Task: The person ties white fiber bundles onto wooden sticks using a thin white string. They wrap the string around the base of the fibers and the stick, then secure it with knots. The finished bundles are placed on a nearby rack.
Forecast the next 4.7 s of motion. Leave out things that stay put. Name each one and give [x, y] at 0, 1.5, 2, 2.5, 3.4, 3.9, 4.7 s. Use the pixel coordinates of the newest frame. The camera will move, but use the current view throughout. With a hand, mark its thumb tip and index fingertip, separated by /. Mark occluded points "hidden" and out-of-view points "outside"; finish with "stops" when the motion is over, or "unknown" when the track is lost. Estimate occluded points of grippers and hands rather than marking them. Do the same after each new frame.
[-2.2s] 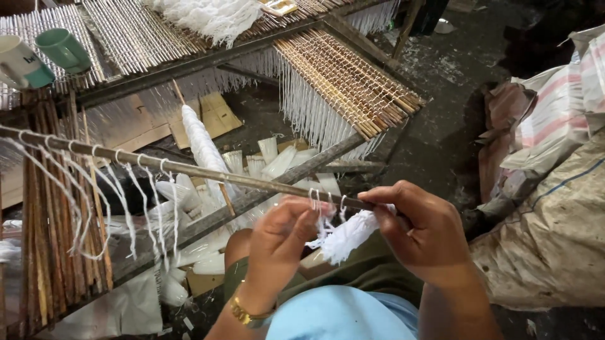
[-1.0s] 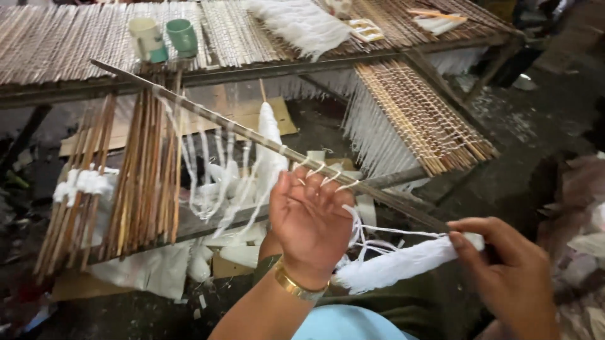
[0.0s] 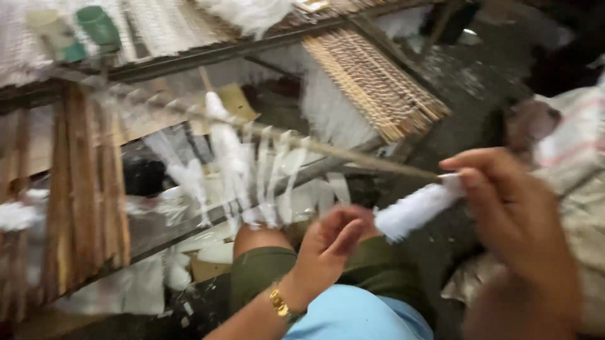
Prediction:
dark wooden stick with hanging white strings: [251, 127] [235, 173] [245, 177] [209, 166] [182, 138] [243, 102] [238, 159]
small bundle of white strings: [418, 208] [388, 231] [381, 232] [370, 236] [369, 232] [411, 207] [399, 240]
left hand: [355, 222]/[366, 224] [369, 219]/[368, 214] [358, 215]/[359, 211] [312, 206]/[314, 204] [273, 182]/[293, 193] [279, 221]/[294, 236] [389, 215]/[395, 200]
right hand: [468, 172]/[449, 166] [392, 212]/[396, 206] [387, 210]/[386, 205] [387, 211]/[388, 205] [390, 204]/[389, 200] [445, 160]/[449, 153] [427, 203]/[410, 193]

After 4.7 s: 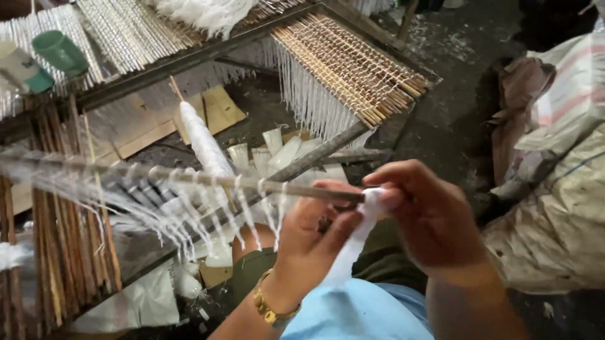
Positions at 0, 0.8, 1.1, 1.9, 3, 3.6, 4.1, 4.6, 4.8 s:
dark wooden stick with hanging white strings: [184, 177] [191, 159] [184, 175] [182, 183] [225, 231] [255, 247] [195, 221] [189, 209] [177, 204]
small bundle of white strings: [354, 241] [351, 243] [340, 231] [330, 243] [538, 210] [377, 266] stops
left hand: [354, 210]/[359, 194] [343, 229]/[346, 219] [362, 226]/[359, 219] [321, 214]/[334, 212] [197, 231]/[211, 222] [244, 248]/[248, 230] [312, 230]/[319, 214] [326, 235]/[333, 220] [294, 226]/[297, 223]
right hand: [387, 194]/[374, 184] [384, 191]/[372, 188] [378, 197]/[364, 195] [374, 204]/[354, 192] [587, 214]/[581, 201] [370, 227]/[365, 215] [337, 227]/[320, 214] [330, 220]/[336, 208] [336, 211]/[340, 203]

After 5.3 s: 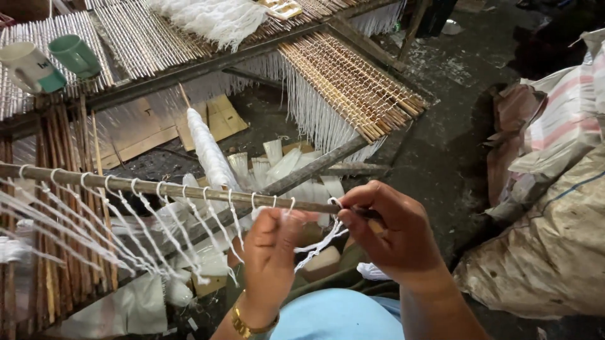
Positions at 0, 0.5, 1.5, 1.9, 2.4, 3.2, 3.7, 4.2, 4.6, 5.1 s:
dark wooden stick with hanging white strings: [180, 191] [165, 184] [229, 60] outside [299, 79] [314, 93] [322, 95] stops
light tan wooden stick: [105, 198] [105, 198] [105, 198] [105, 198] [105, 198] [105, 198] [105, 198] [92, 174] [93, 153] [212, 108]
left hand: [299, 222]/[304, 221] [305, 216]/[313, 217] [277, 227]/[290, 240] [290, 268]/[290, 276] [290, 269]/[292, 276] [289, 269]/[288, 279] [291, 270]/[291, 277] [120, 247]/[86, 238] [102, 238]/[104, 239] [227, 193]/[216, 167]
right hand: [343, 215]/[345, 207] [339, 211]/[340, 205] [403, 99]/[388, 89] [390, 2]/outside [348, 122]/[339, 110] [349, 142]/[346, 130] [360, 138]/[359, 133] [361, 178]/[361, 161] [354, 191]/[350, 174] [314, 229]/[301, 212]

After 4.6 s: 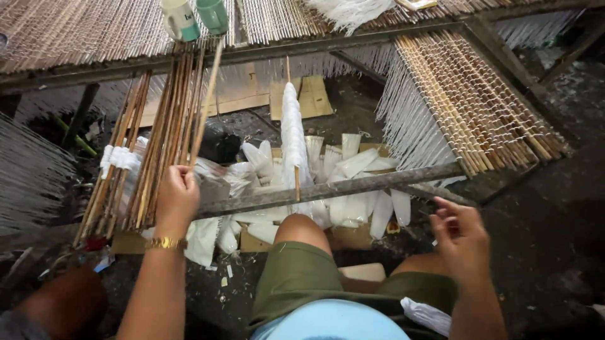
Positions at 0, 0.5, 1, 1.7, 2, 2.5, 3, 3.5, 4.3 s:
small bundle of white strings: [427, 316] [427, 316] [427, 316] [427, 316] [427, 316] [427, 316] [445, 314] [457, 306] [462, 232]
light tan wooden stick: [207, 102] [315, 88] [324, 116] [419, 175] [510, 227] [600, 211] outside outside outside
left hand: [191, 175]/[192, 176] [301, 173]/[299, 146] [334, 165]/[329, 158] [431, 226]/[430, 217] [405, 298]/[403, 281] [403, 295]/[399, 292] [409, 296]/[407, 292] [416, 277]/[417, 275] [431, 227]/[434, 215]
right hand: [434, 221]/[436, 201] [374, 243]/[367, 220] [406, 240]/[401, 219] [429, 247]/[431, 235] [435, 289]/[446, 281] [436, 288]/[431, 286] [446, 277]/[440, 276] [468, 269]/[464, 265] [479, 272]/[489, 275]

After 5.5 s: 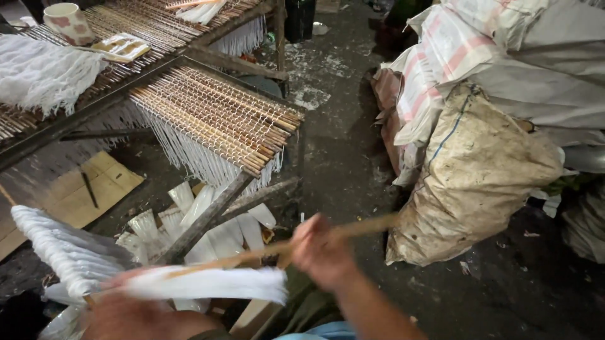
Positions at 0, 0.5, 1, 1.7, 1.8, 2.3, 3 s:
small bundle of white strings: [208, 285] [165, 323] [221, 325] outside outside outside outside
light tan wooden stick: [251, 256] [149, 298] [235, 301] [124, 331] [135, 322] [142, 328] [112, 339]
left hand: [165, 299]/[165, 285] [61, 301]/[63, 285] [186, 311]/[203, 307] [202, 322]/[202, 313] [197, 323]/[198, 318] [169, 328]/[183, 323] [196, 327]/[201, 317]
right hand: [314, 229]/[314, 226] [314, 267]/[312, 257] [247, 308]/[240, 296] [210, 301]/[205, 295] [217, 296]/[205, 289] [211, 299]/[217, 297] [200, 305]/[186, 301]

